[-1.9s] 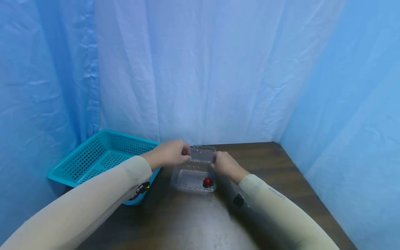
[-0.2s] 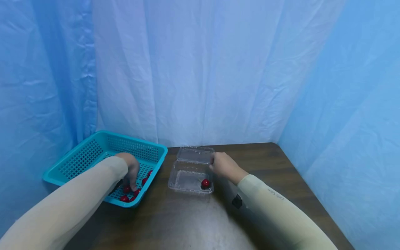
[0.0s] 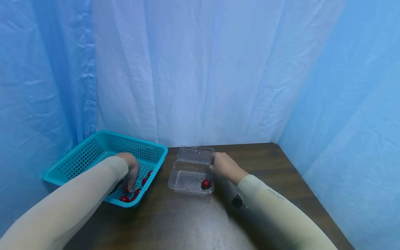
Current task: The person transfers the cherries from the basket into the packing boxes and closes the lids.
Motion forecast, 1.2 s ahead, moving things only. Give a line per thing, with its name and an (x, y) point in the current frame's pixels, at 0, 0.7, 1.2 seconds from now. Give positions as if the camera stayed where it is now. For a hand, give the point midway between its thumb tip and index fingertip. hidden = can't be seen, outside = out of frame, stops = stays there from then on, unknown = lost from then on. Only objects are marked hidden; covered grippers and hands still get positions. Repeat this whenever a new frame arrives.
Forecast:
left hand: (132, 186) (135, 176) (160, 153)

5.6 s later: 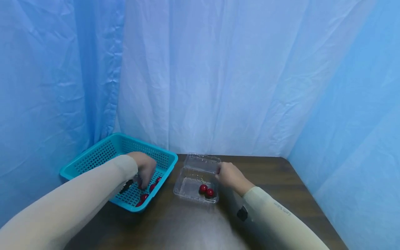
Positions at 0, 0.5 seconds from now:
red cherry: (156, 176) (179, 153)
left hand: (145, 185) (178, 156)

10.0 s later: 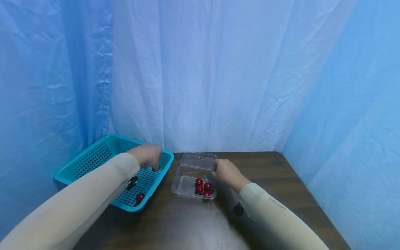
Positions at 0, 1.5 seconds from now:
left hand: (157, 169) (193, 182)

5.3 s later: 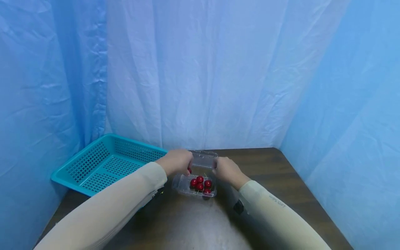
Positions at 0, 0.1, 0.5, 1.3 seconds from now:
red cherry: (189, 170) (190, 174) (188, 177) (185, 184)
left hand: (188, 175) (188, 178) (189, 184) (182, 166)

